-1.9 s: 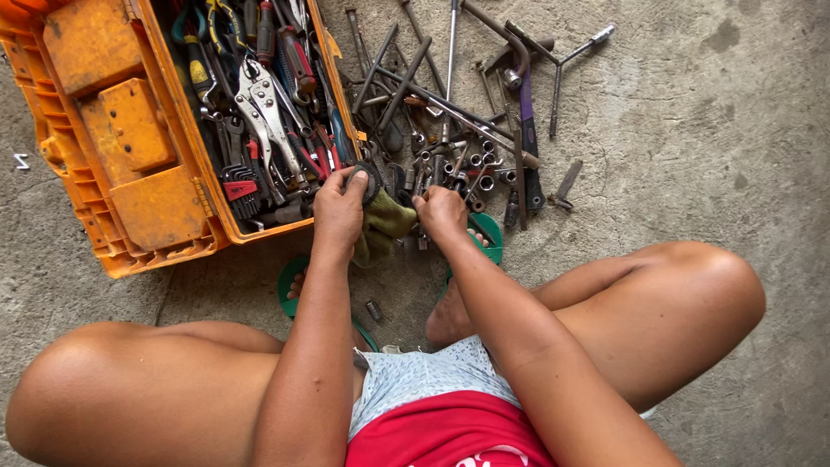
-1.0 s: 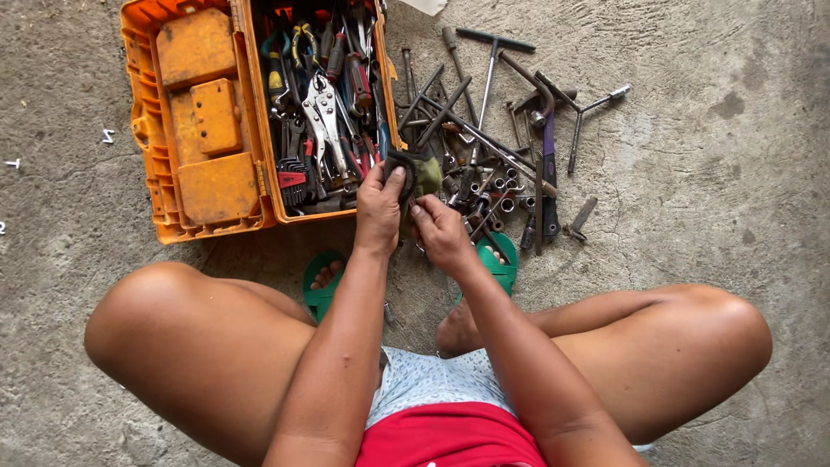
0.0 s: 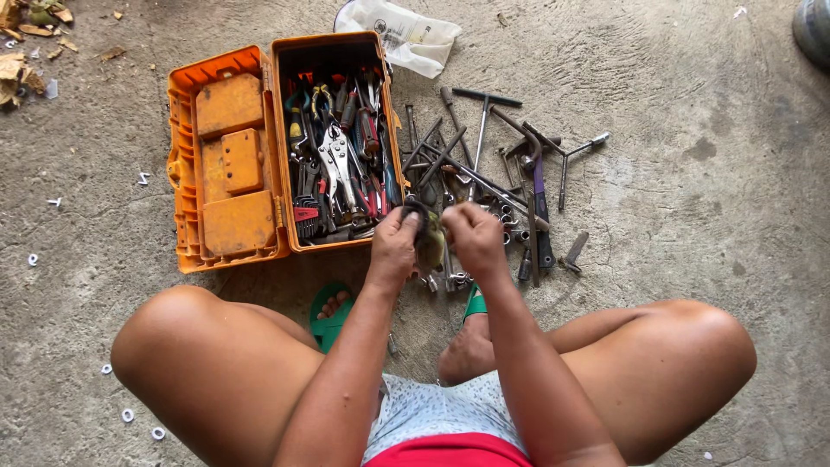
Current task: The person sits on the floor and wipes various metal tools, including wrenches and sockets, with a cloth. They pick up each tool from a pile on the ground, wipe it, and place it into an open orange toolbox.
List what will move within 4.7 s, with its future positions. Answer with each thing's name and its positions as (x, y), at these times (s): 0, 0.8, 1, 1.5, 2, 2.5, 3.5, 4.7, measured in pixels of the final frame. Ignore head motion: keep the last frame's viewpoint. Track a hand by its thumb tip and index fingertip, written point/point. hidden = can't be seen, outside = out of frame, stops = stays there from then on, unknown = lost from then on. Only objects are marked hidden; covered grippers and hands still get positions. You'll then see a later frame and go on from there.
green and grey cloth: (425, 233) (449, 238) (453, 259) (433, 258) (378, 258) (380, 245) (396, 249) (430, 221)
small combination wrench: (425, 195) (451, 211) (473, 205) (443, 185) (390, 183) hidden hidden hidden
left hand: (415, 214)/(427, 216) (452, 228)/(454, 239) (459, 235)/(458, 242) (430, 229)/(426, 243) (369, 226)/(371, 238) (369, 216)/(379, 218) (386, 217)/(399, 218) (416, 196)/(433, 203)
right hand: (448, 211)/(443, 221) (461, 197)/(457, 203) (491, 180)/(486, 187) (437, 200)/(432, 204) (387, 187)/(388, 187) (429, 244)/(437, 244) (447, 258)/(444, 256) (448, 211)/(442, 221)

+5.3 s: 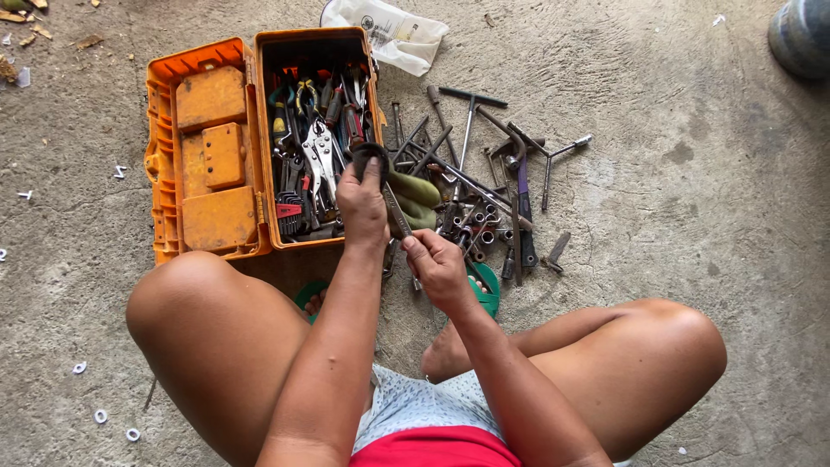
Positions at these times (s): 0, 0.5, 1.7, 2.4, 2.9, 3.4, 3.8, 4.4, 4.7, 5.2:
green and grey cloth: (402, 192) (395, 195) (441, 249) (406, 248) (360, 261) (371, 210) (394, 223) (380, 234) (385, 234) (391, 211)
flat steel combination wrench: (396, 210) (402, 214) (438, 176) (427, 172) (365, 190) (360, 170) stops
dark steel wrench: hidden hidden hidden hidden hidden hidden hidden hidden (439, 208) (407, 224)
left hand: (370, 156)/(378, 158) (367, 151)/(380, 150) (445, 211)/(452, 225) (406, 211)/(407, 220) (343, 225)/(351, 228) (361, 193)/(345, 173) (373, 200)/(377, 205) (348, 217)/(368, 212) (350, 200)/(366, 200) (374, 185)/(384, 184)
right hand: (407, 241)/(402, 248) (418, 242)/(411, 252) (448, 177)/(443, 188) (426, 188)/(424, 179) (370, 196)/(374, 184) (374, 203)/(368, 200) (432, 189)/(429, 193) (417, 258)/(423, 255) (440, 240)/(440, 238) (427, 254)/(423, 244)

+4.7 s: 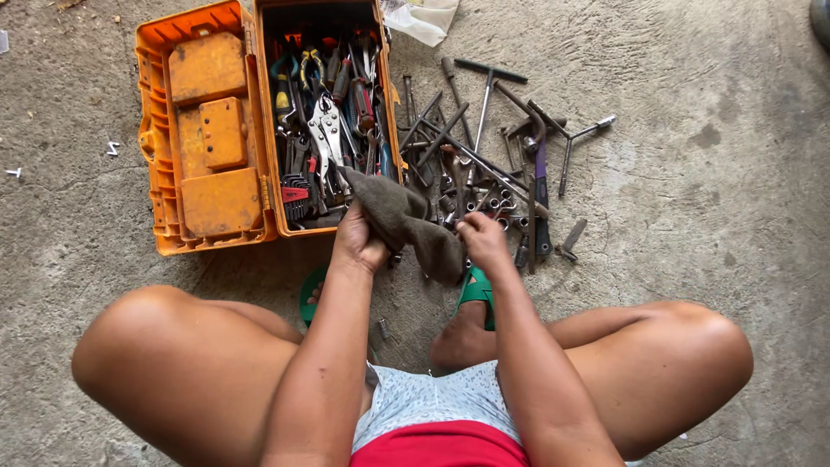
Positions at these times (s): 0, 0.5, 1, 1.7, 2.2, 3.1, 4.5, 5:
green and grey cloth: (402, 223) (412, 202) (409, 200) (445, 209) (474, 217) (383, 237) (407, 235) (417, 231)
dark steel wrench: (459, 192) (428, 217) (423, 225) (455, 233) (496, 168) (447, 136) hidden hidden
left hand: (365, 185)/(383, 185) (394, 172)/(405, 171) (384, 160)/(401, 169) (446, 200)/(452, 207) (477, 226)/(481, 231) (370, 206)/(380, 216) (397, 222)/(398, 209) (395, 189)/(407, 193)
right hand: (458, 227)/(458, 224) (448, 250)/(444, 237) (437, 254)/(433, 242) (460, 225)/(455, 225) (495, 154)/(486, 171) (441, 149)/(439, 157) (419, 200)/(404, 201) (489, 221)/(490, 222)

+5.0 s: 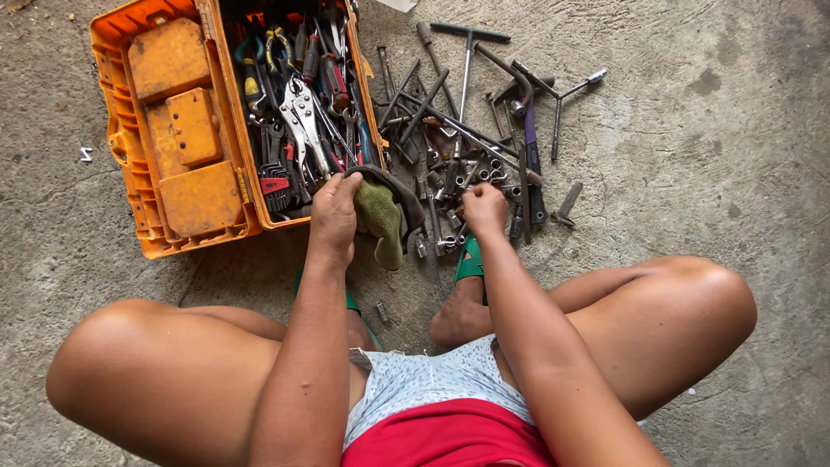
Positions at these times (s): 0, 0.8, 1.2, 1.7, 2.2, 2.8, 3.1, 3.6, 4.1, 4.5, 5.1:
green and grey cloth: (385, 214) (383, 211) (380, 194) (361, 204) (378, 198) (382, 188) (411, 189) (419, 211) (457, 218) (437, 243) (426, 243)
long offset ring wrench: hidden (473, 173) (396, 180) (388, 211) (397, 212) (396, 211) (388, 160) (399, 167) (464, 154) (487, 159) (482, 144)
left hand: (356, 173)/(370, 176) (339, 167)/(363, 167) (328, 159)/(353, 153) (345, 158)/(344, 178) (344, 160)/(368, 173) (346, 171)/(357, 170) (395, 173)/(410, 171) (416, 186)/(418, 196) (456, 212)/(452, 212) (442, 210)/(434, 212) (421, 192)/(420, 203)
right hand: (466, 195)/(468, 196) (461, 194)/(467, 195) (422, 216)/(415, 211) (410, 227)/(416, 227) (409, 222)/(405, 229) (405, 225)/(411, 224) (416, 208)/(416, 214) (427, 205)/(417, 202) (460, 134)/(461, 149) (495, 130)/(487, 145) (483, 137)/(486, 131)

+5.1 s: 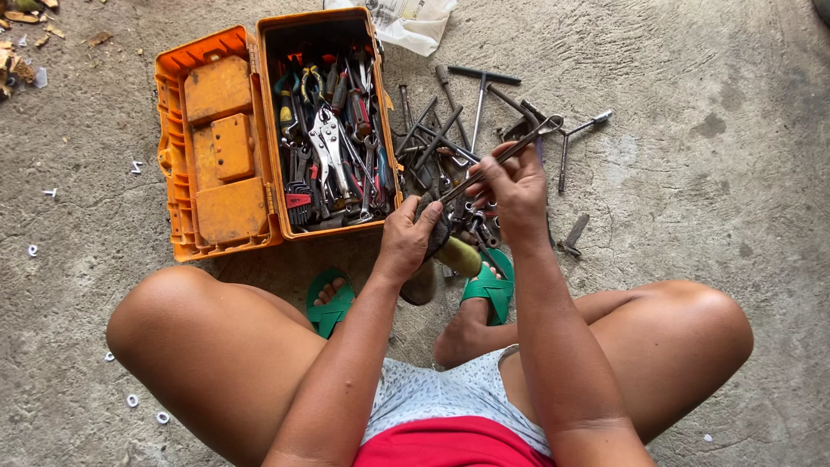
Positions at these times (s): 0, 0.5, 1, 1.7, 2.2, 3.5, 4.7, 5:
green and grey cloth: (441, 253) (444, 227) (432, 244) (331, 242) (329, 225) (405, 208) (392, 199) (393, 214)
long offset ring wrench: (493, 165) (499, 169) (472, 162) (328, 165) hidden hidden hidden hidden
left hand: (439, 205)/(437, 217) (455, 216)/(440, 218) (413, 198)/(428, 216) (287, 208)/(300, 219) (301, 191)/(320, 204) (383, 185)/(388, 182) (381, 182)/(380, 180) (377, 177)/(374, 203)
right hand: (493, 158)/(497, 153) (486, 169)/(496, 162) (456, 175)/(460, 154) (331, 177)/(333, 171) (320, 172)/(324, 170) (444, 185)/(456, 182) (412, 251)/(423, 242) (419, 253)/(426, 249)

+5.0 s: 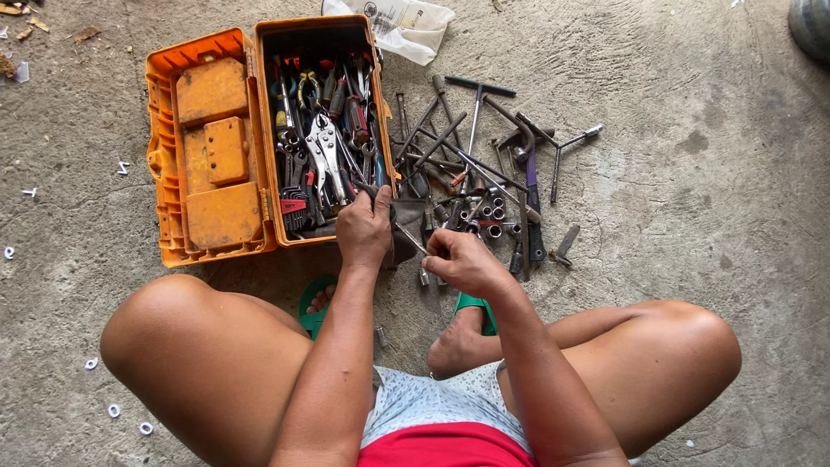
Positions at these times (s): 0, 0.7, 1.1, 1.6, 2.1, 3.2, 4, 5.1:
green and grey cloth: (401, 223) (396, 208) (408, 215) (421, 223) (465, 235) (404, 232) (346, 222) (414, 227)
shiny steel wrench: (411, 239) (415, 235) (423, 215) (427, 234) (466, 170) (414, 156) (354, 174) hidden
left hand: (386, 186)/(382, 212) (378, 187)/(383, 192) (378, 186)/(396, 190) (418, 205)/(424, 206) (462, 221)/(462, 223) (408, 218)/(406, 213) (335, 208)/(338, 204) (388, 196)/(398, 198)
right hand: (426, 263)/(433, 258) (432, 256)/(440, 248) (434, 240)/(445, 238) (426, 242)/(438, 234) (459, 182)/(453, 187) (409, 175)/(404, 182) (353, 186)/(355, 193) (456, 177)/(452, 165)

